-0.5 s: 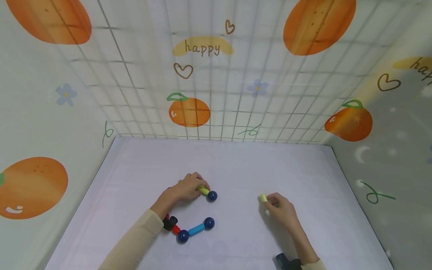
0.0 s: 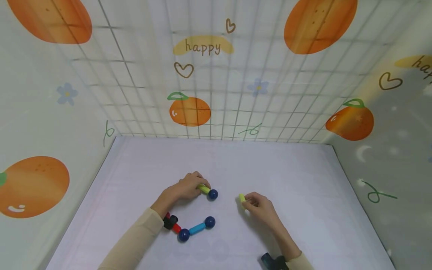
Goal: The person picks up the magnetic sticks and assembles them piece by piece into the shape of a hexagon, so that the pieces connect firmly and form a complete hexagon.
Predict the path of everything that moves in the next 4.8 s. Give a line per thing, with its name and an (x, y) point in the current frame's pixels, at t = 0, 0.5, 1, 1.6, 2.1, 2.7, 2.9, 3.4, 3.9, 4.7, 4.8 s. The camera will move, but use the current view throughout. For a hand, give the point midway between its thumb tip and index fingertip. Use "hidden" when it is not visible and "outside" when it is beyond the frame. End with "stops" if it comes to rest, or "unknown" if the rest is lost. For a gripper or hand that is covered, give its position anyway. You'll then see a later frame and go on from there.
yellow-green magnetic stick: (244, 201) (232, 204) (223, 206) (220, 205) (227, 204) (232, 202) (232, 202) (233, 202) (238, 195) (235, 196) (234, 196)
chain of colored magnetic sticks and balls: (190, 208) (190, 208) (190, 208) (190, 208) (196, 206) (199, 204) (198, 204) (199, 203) (208, 192) (212, 187) (212, 186)
left hand: (203, 190) (203, 190) (203, 190) (204, 190) (214, 188) (208, 198) (207, 217) (204, 228) (211, 214) (214, 208) (214, 208)
right hand: (242, 201) (230, 203) (220, 206) (217, 204) (225, 204) (230, 202) (230, 202) (231, 201) (236, 194) stops

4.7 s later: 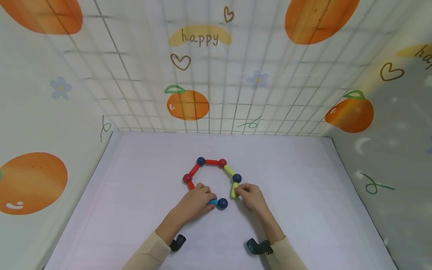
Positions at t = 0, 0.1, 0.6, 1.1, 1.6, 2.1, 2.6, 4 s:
left hand: (214, 203) (213, 202) (212, 200) (211, 200) (190, 179) (186, 181) (189, 184) (192, 185)
right hand: (234, 190) (233, 190) (229, 188) (229, 189) (238, 181) (234, 179) (236, 183) (236, 185)

